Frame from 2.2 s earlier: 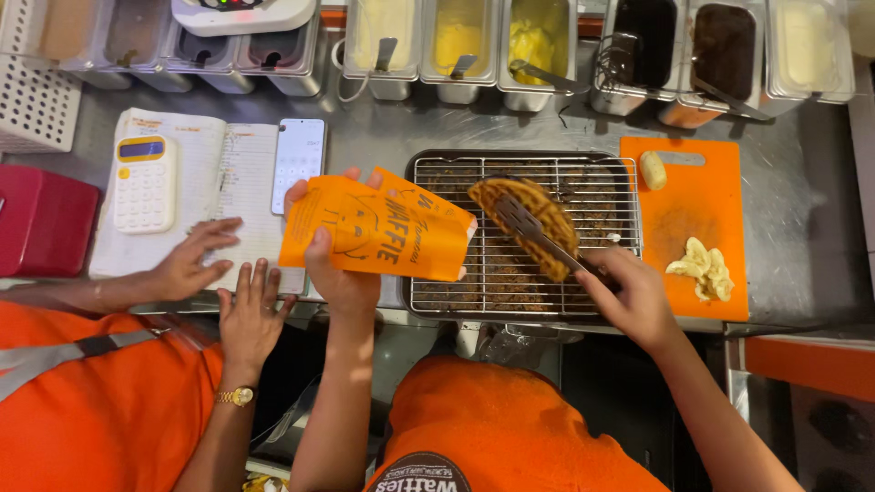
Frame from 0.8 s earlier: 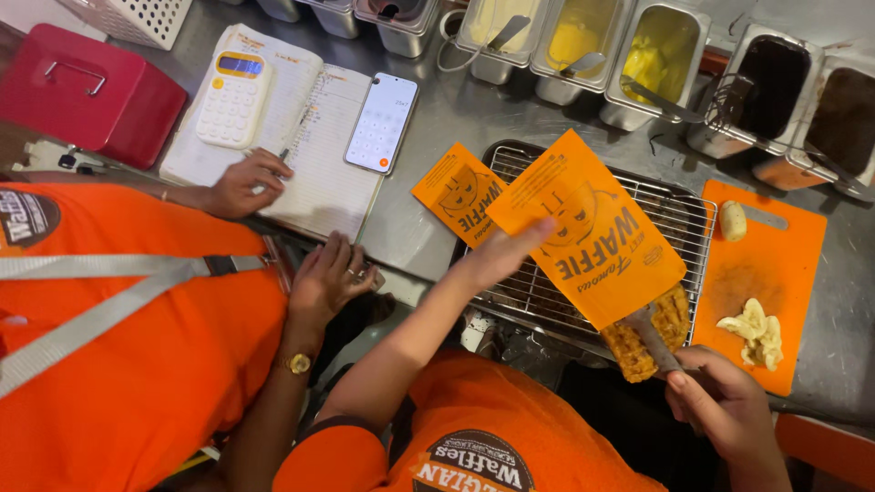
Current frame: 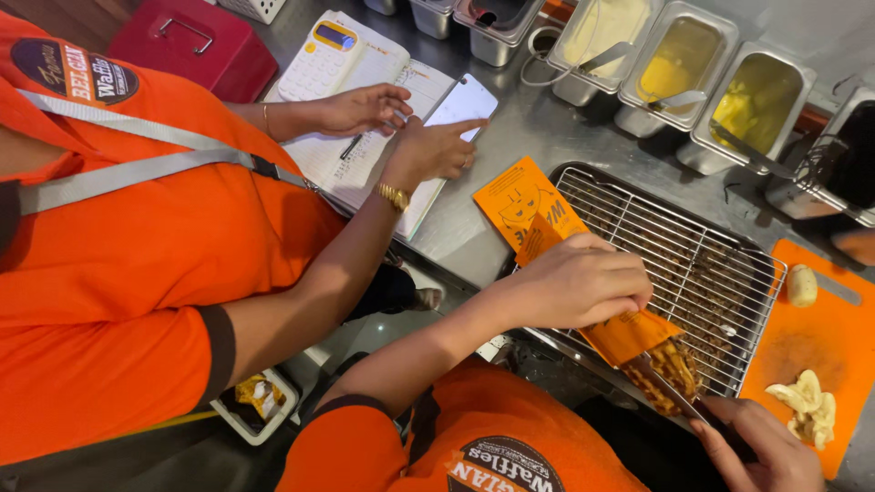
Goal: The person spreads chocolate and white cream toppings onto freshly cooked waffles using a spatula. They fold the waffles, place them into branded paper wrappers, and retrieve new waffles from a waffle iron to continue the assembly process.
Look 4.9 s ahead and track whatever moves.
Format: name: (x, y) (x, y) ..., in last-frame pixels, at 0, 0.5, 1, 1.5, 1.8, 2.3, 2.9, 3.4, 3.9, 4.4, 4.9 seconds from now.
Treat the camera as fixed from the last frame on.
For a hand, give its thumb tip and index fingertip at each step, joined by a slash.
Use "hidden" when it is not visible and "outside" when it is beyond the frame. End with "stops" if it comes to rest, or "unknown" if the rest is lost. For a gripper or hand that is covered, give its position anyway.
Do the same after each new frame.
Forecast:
folded waffle: (654, 358) (682, 396) (663, 420) hidden hidden hidden hidden hidden hidden hidden hidden
orange paper waffle wrapper: (602, 301) (666, 345) (645, 337) (611, 260) (599, 191) (583, 173) stops
orange paper waffle wrapper: (528, 209) (528, 209) (528, 209) (528, 209) (528, 209) (555, 234) (522, 261) (500, 254) stops
metal slotted tongs: (680, 400) (716, 431) (694, 416) (672, 370) (646, 286) (702, 325) (685, 315) stops
left hand: (637, 311)/(639, 301) (661, 305)/(671, 242) (615, 314)/(621, 290) (569, 214)/(572, 204) (561, 152)/(557, 140) (554, 232)/(566, 211) (565, 275)/(570, 229) (676, 366)/(703, 341) (677, 431)/(683, 425) (656, 407)/(673, 389) (663, 369)/(686, 355)
right hand: (699, 425)/(707, 404) (718, 444)/(724, 424) (706, 425)/(698, 423) (686, 384)/(669, 390) (663, 295)/(649, 311) (694, 366)/(724, 364) (598, 436)/(604, 438) (615, 453)/(614, 446) outside (698, 441)/(698, 449) (641, 410)/(644, 416)

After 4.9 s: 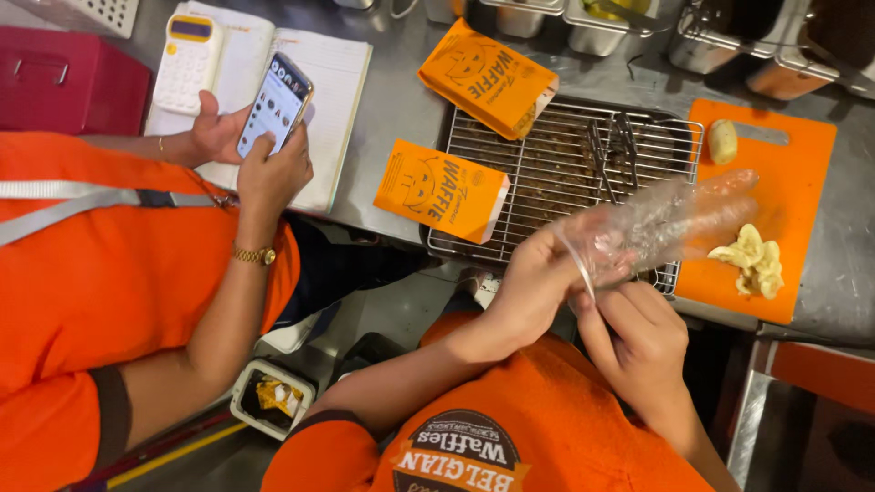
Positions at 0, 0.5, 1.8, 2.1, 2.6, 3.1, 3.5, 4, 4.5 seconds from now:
metal slotted tongs: (615, 167) (615, 167) outside outside hidden hidden hidden hidden hidden
left hand: (600, 250)/(620, 229) (514, 148)/(546, 97) (814, 477)/outside outside outside outside outside outside outside
right hand: (586, 296)/(590, 300) (503, 320)/(514, 316) outside outside unknown

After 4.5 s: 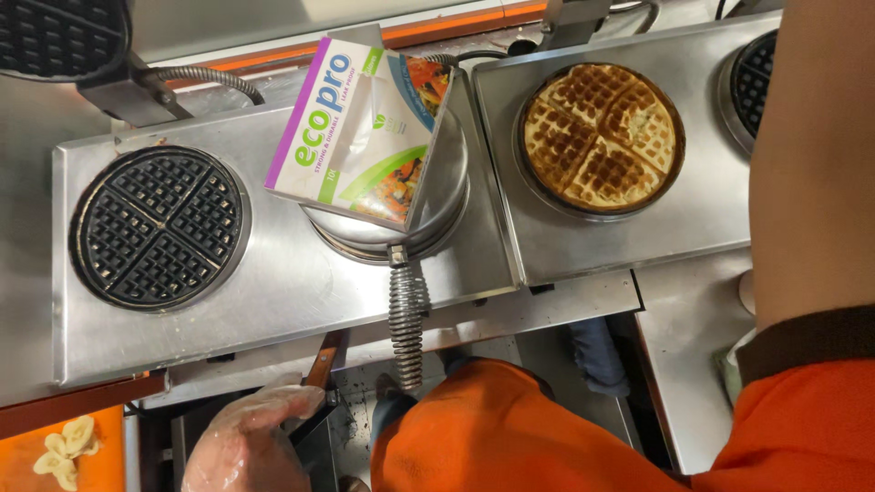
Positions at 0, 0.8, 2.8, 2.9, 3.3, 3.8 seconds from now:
metal slotted tongs: hidden (643, 125) hidden hidden (601, 111) hidden
round golden waffle: (602, 137) (602, 137) (561, 106) (559, 113) (569, 122) (523, 139)
left hand: (226, 408)/(275, 385) (460, 382)/(472, 359) (525, 134)/(490, 125) (515, 115)/(505, 103) (549, 102)/(535, 86) (371, 115)/(457, 99)
right hand: (677, 105)/(679, 100) (701, 105)/(679, 94) unknown

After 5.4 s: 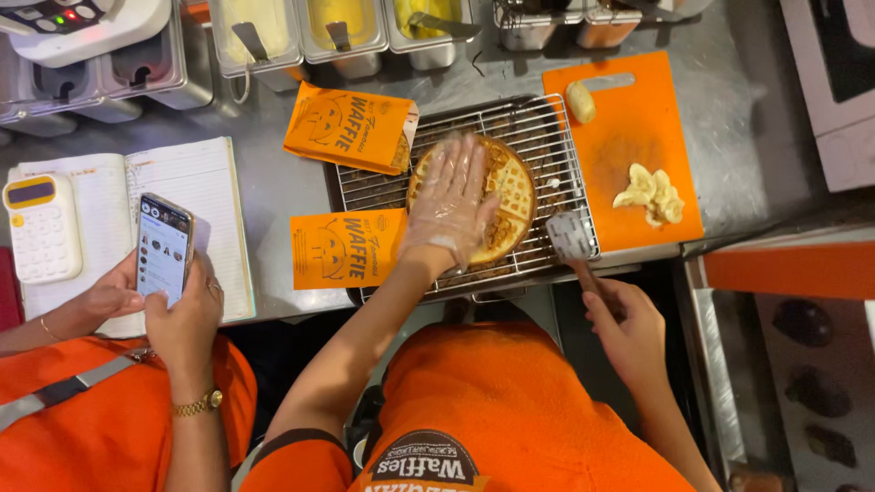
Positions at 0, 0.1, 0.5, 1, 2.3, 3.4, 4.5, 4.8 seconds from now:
metal slotted tongs: (585, 271) (579, 262) (577, 250) (557, 229) (706, 167) hidden (696, 127) (545, 205)
round golden waffle: (473, 200) (474, 198) (476, 202) (470, 209) (701, 123) hidden (728, 69) (493, 183)
left hand: (504, 202)/(491, 150) (502, 200)/(490, 149) (508, 197)/(524, 154) (275, 209)/(290, 182) (158, 298)/(191, 253) (150, 300)/(191, 261) (162, 293)/(191, 258) (160, 299)/(179, 250)
right hand: (589, 296)/(594, 285) (585, 289)/(588, 280) (585, 271)/(590, 264) (569, 253)/(577, 230) (671, 192)/(682, 196) unknown

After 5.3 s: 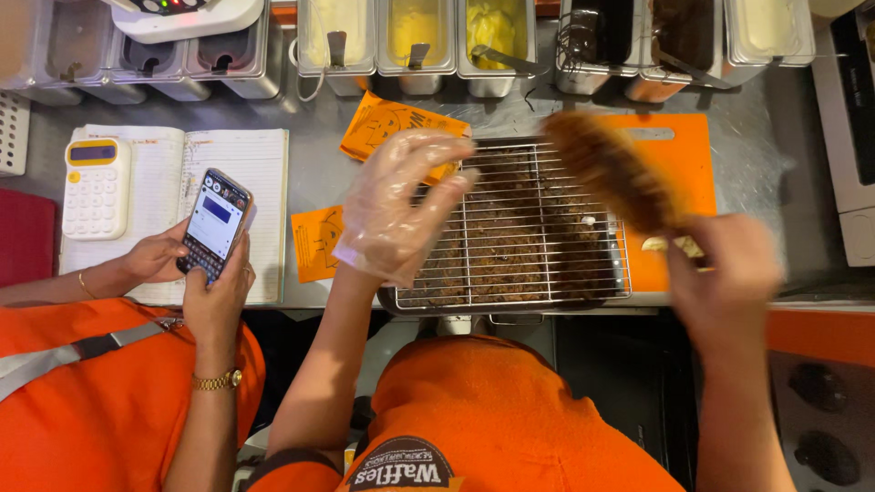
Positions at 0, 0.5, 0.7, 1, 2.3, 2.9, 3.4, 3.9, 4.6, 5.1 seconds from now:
metal slotted tongs: (670, 230) (622, 268) (623, 313) (628, 307) (602, 298) (610, 306) (597, 261) (566, 241) (571, 197) (559, 196)
round golden waffle: (615, 171) (523, 229) (523, 230) (527, 229) (515, 227) (497, 233) (495, 235) stops
left hand: (298, 216)/(302, 178) (505, 210)/(495, 182) (529, 201)/(529, 157) (568, 235)/(564, 183) (549, 260)/(556, 202) (541, 261)/(556, 206) (543, 263)/(548, 195) (491, 259)/(482, 206) (482, 263)/(478, 213) (482, 262)/(477, 212)
right hand: (670, 240)/(683, 235) (641, 298)/(646, 283) (634, 339)/(636, 312) (631, 327)/(640, 310) (626, 323)/(627, 302) (636, 320)/(639, 299) (606, 280)/(614, 268) (581, 264)/(591, 253) (551, 199)/(544, 182) (571, 212)/(572, 202)

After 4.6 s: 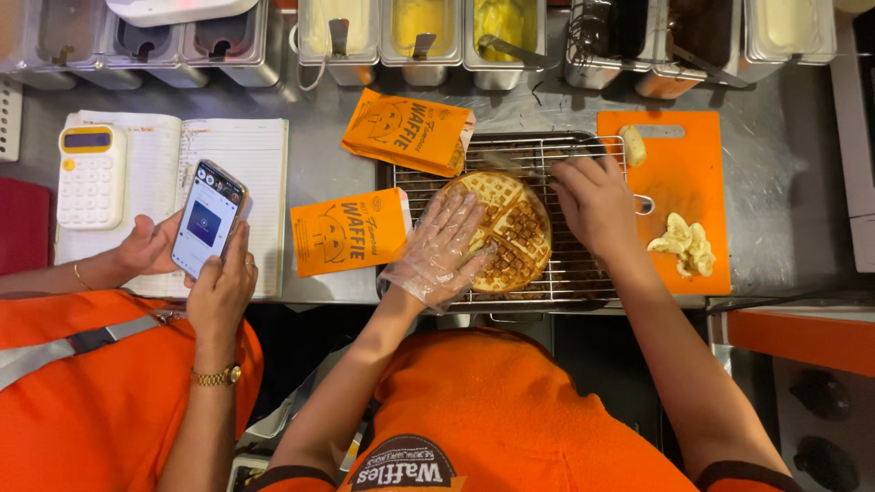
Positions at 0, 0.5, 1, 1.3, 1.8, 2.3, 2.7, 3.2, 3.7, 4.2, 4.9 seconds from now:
metal slotted tongs: (574, 189) (561, 187) (576, 231) (623, 286) (594, 287) (597, 257) (624, 226) (577, 269) (571, 251) (565, 235) (608, 260)
round golden waffle: (488, 231) (488, 231) (488, 231) (488, 231) (492, 236) (560, 217) (595, 179) (527, 242) (532, 223) (537, 206) (487, 221)
left hand: (482, 256)/(478, 205) (482, 255)/(477, 203) (480, 254)/(480, 207) (484, 250)/(489, 207) (523, 250)/(550, 197) (530, 165)/(538, 156) (490, 183)/(503, 158) (512, 238)/(526, 222) (506, 241)/(483, 182) (512, 212)/(495, 186) (467, 211)/(443, 157)
right hand: (554, 190)/(547, 174) (574, 204)/(575, 193) (596, 252)/(594, 237) (640, 307)/(642, 289) (604, 317)/(612, 302) (610, 280)/(623, 273) (633, 262)/(641, 268) (587, 289)/(587, 252) unknown

